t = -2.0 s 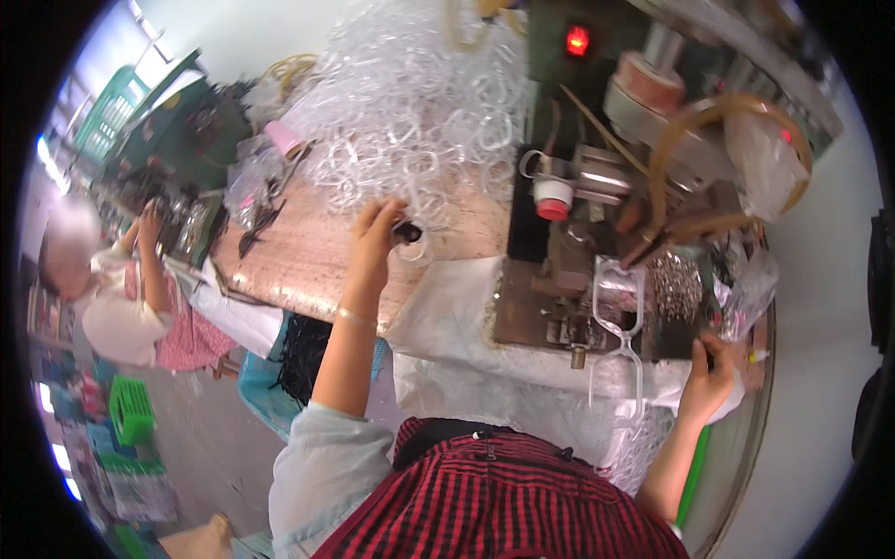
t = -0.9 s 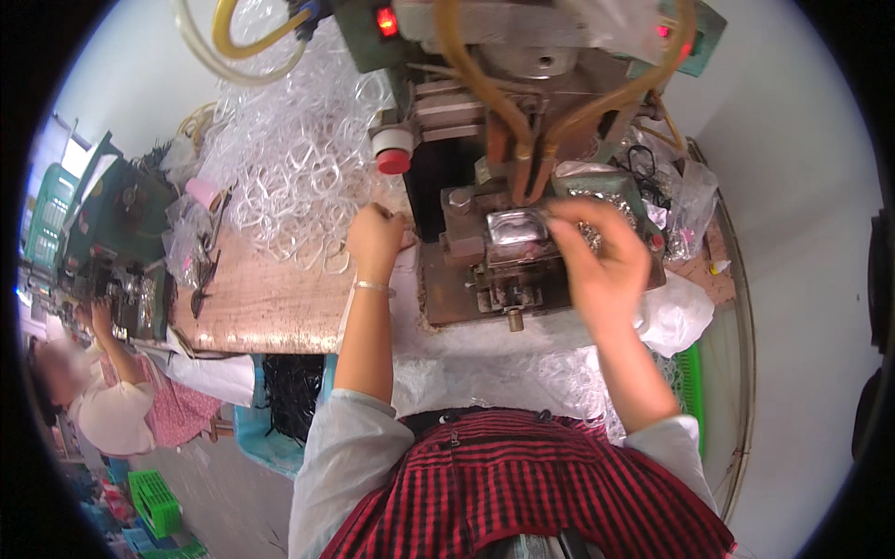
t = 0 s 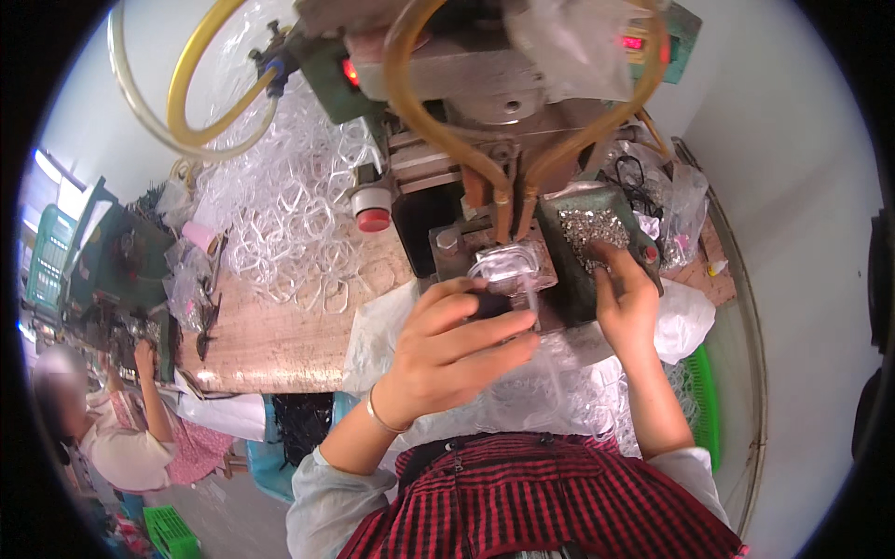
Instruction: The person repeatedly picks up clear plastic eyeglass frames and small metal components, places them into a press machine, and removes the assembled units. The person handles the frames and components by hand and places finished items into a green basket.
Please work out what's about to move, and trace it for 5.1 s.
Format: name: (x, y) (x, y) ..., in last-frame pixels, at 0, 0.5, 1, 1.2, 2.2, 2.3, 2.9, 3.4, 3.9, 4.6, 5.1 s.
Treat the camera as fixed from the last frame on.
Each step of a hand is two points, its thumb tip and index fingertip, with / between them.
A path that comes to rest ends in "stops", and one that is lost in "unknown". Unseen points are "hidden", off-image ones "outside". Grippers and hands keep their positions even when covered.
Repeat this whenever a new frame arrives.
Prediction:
clear plastic eyeglass frame: hidden hidden hidden hidden (267, 210) (271, 206) (249, 220) (373, 228) (480, 316) (534, 323) (529, 326)
left hand: (511, 351)/(526, 341) (520, 345)/(540, 331) (311, 335)/(302, 321) (270, 230)/(267, 224) (259, 182)/(265, 187) (259, 180)/(264, 185) (230, 220)/(248, 216) (361, 246)/(364, 222) (462, 355)/(464, 331) (505, 353)/(532, 334) (294, 292)/(282, 268)
right hand: (596, 275)/(590, 247) (620, 272)/(627, 263) (616, 278)/(621, 271) (607, 257)/(608, 242) (507, 250)/(525, 195) (509, 248)/(527, 194) (554, 251)/(557, 224) (504, 251)/(518, 202) (558, 269)/(543, 214) (610, 282)/(617, 272) (607, 249)/(604, 237)

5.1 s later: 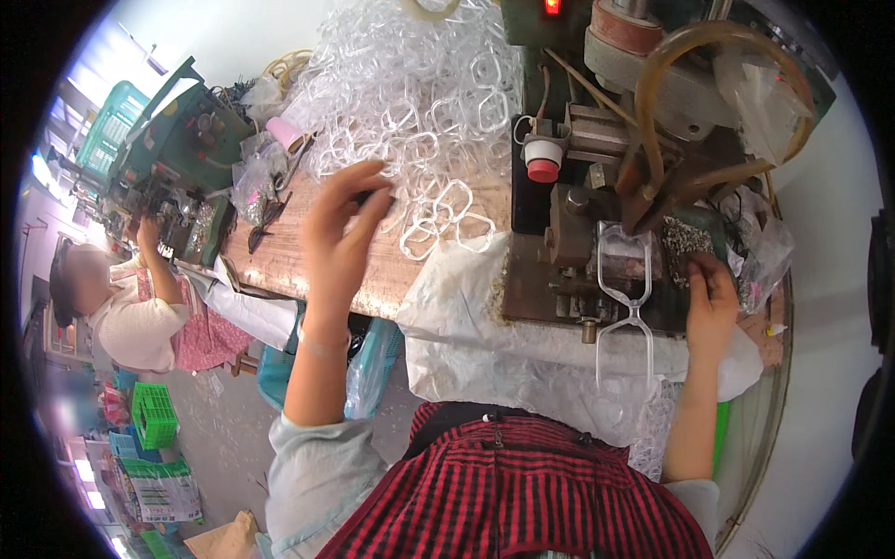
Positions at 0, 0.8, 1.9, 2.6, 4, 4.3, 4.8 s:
clear plastic eyeglass frame: hidden (450, 229) (600, 319) (619, 314) hidden hidden hidden
clear plastic eyeglass frame: hidden hidden (461, 221) (461, 221) (616, 307) (630, 314) (625, 312)
left hand: (384, 206)/(377, 178) (442, 213)/(452, 200) (604, 330)/(634, 323) (401, 206)/(403, 174) (601, 338)/(616, 338) (609, 334)/(633, 328) (528, 295)/(536, 283)
right hand: (695, 268)/(695, 256) (639, 233)/(664, 195) (706, 289)/(709, 280) (694, 274)/(696, 265) (667, 264)/(685, 212) (716, 277)/(726, 258) (695, 295)/(703, 293)

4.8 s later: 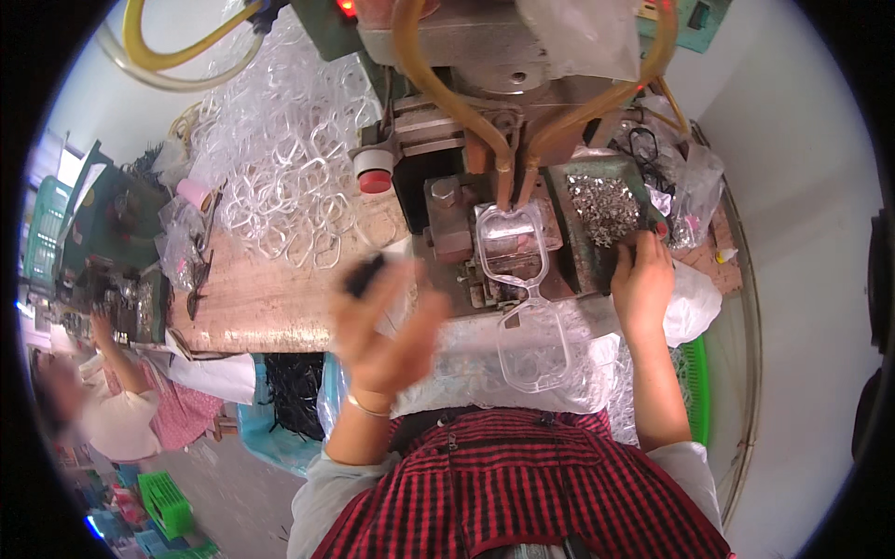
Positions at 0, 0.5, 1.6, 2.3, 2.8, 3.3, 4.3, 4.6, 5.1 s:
clear plastic eyeglass frame: hidden hidden (342, 145) (529, 293) (531, 293) (531, 293) (531, 293) hidden hidden
left hand: (425, 300)/(423, 289) (314, 149)/(317, 167) (351, 182)/(353, 156) (514, 315)/(537, 304) (448, 332)/(453, 320) (370, 195)/(358, 193) (378, 203)/(389, 193) (507, 420)/(515, 403) (400, 264)/(394, 231)
right hand: (625, 246)/(632, 242) (624, 231)/(626, 222) (509, 205)/(535, 149) (644, 223)/(644, 207) (621, 248)/(628, 242) (634, 242)/(633, 237) (523, 208)/(541, 151) (510, 213)/(538, 155) (553, 258)/(556, 184)

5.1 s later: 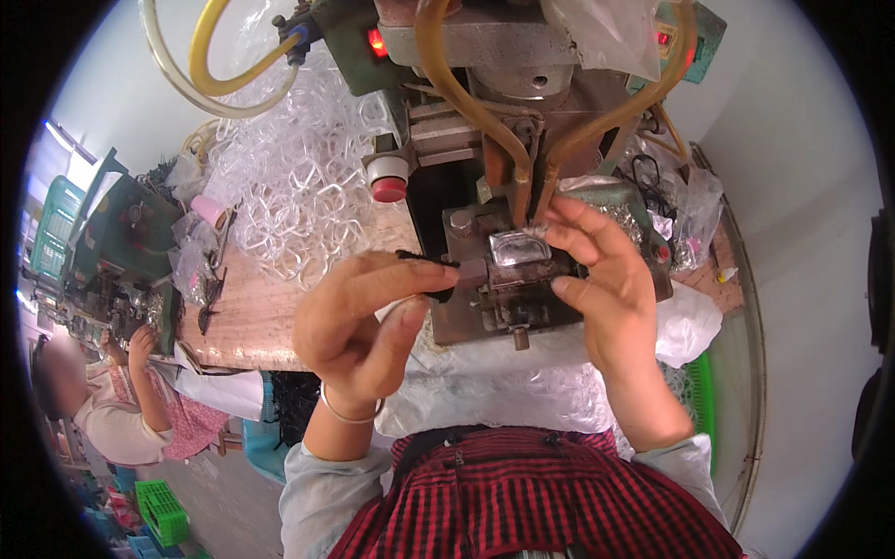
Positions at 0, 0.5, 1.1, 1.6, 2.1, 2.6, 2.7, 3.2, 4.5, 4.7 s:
left hand: (423, 290)/(418, 261) (408, 397)/(414, 362) (376, 378)/(369, 349) (406, 440)/(393, 428) (342, 342)/(375, 336) (265, 262)/(262, 250) (242, 256)/(241, 250) (509, 354)/(531, 336) (428, 345)/(422, 321) (363, 227)/(349, 229)
right hand: (559, 284)/(561, 216) (478, 413)/(462, 419) (445, 425)/(435, 424) (442, 444)/(422, 455) (416, 424)/(360, 397) (406, 378)/(386, 365) (431, 377)/(416, 364) (624, 285)/(639, 269) (629, 268)/(636, 259) (616, 245)/(618, 238)

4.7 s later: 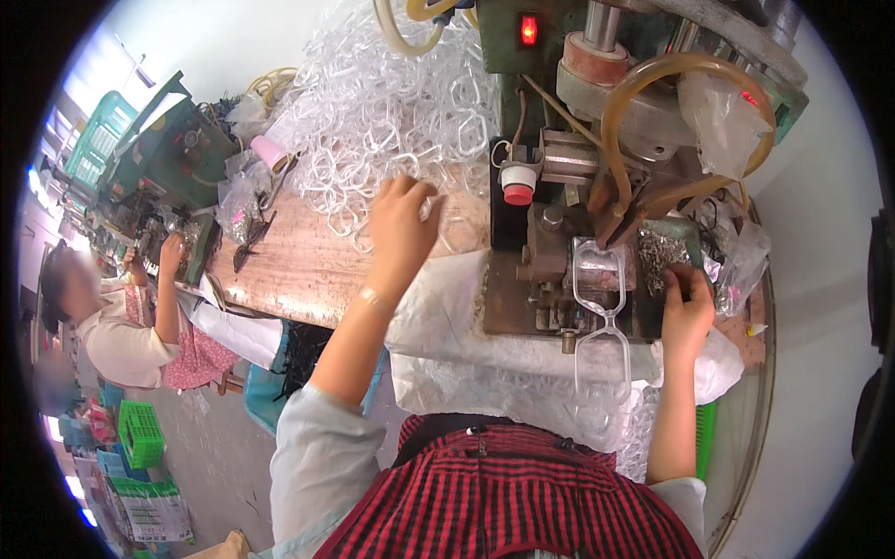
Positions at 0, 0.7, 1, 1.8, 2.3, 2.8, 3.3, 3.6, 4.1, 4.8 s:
clear plastic eyeglass frame: hidden (450, 228) (564, 463) (519, 185) (535, 303) (530, 159) (518, 265) (558, 174) (590, 297) (614, 331)
left hand: (447, 198)/(432, 196) (414, 257)/(429, 219) (536, 435)/(550, 439) (510, 209)/(516, 187) (529, 309)/(521, 293) (517, 193)/(523, 168) (495, 278)/(497, 255) (511, 190)/(519, 165) (562, 326)/(578, 302) (572, 346)/(607, 338)
right hand: (674, 279)/(677, 273) (655, 272)/(656, 264) (620, 245)/(633, 225) (600, 253)/(639, 210) (610, 251)/(631, 218) (624, 247)/(644, 221) (607, 250)/(629, 214) (604, 251)/(629, 210) (634, 288)/(650, 222) (669, 309)/(676, 303)

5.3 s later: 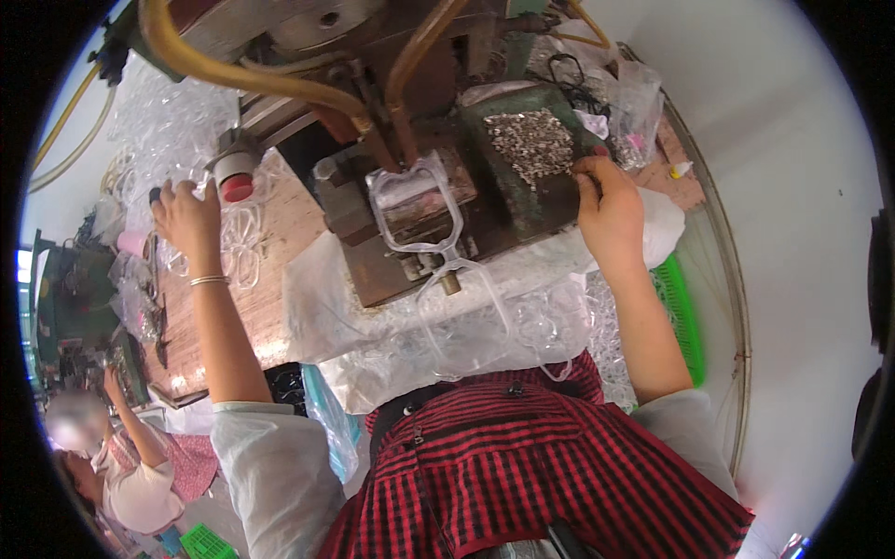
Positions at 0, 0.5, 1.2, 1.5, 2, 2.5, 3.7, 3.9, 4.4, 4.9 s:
clear plastic eyeglass frame: hidden hidden hidden hidden (191, 192) (340, 262) (444, 261) stops
clear plastic eyeglass frame: hidden hidden hidden hidden hidden hidden hidden hidden (221, 247) (187, 177)
left hand: (205, 188)/(191, 185) (206, 217)/(196, 226) (209, 252)/(203, 247) (207, 208)/(207, 212) (207, 216)/(195, 186) (338, 282)/(330, 263) (203, 305)/(186, 292) (206, 271)/(212, 254) (201, 252)/(218, 239) (181, 235)/(190, 201)
right hand: (584, 182)/(585, 174) (567, 178)/(577, 172) (563, 213)/(564, 200) (541, 253)/(538, 240) (407, 173)/(423, 110) (459, 206)/(443, 130) (576, 159)/(578, 148) (576, 182)/(575, 171) (549, 153)/(551, 145) (420, 165)/(430, 102)

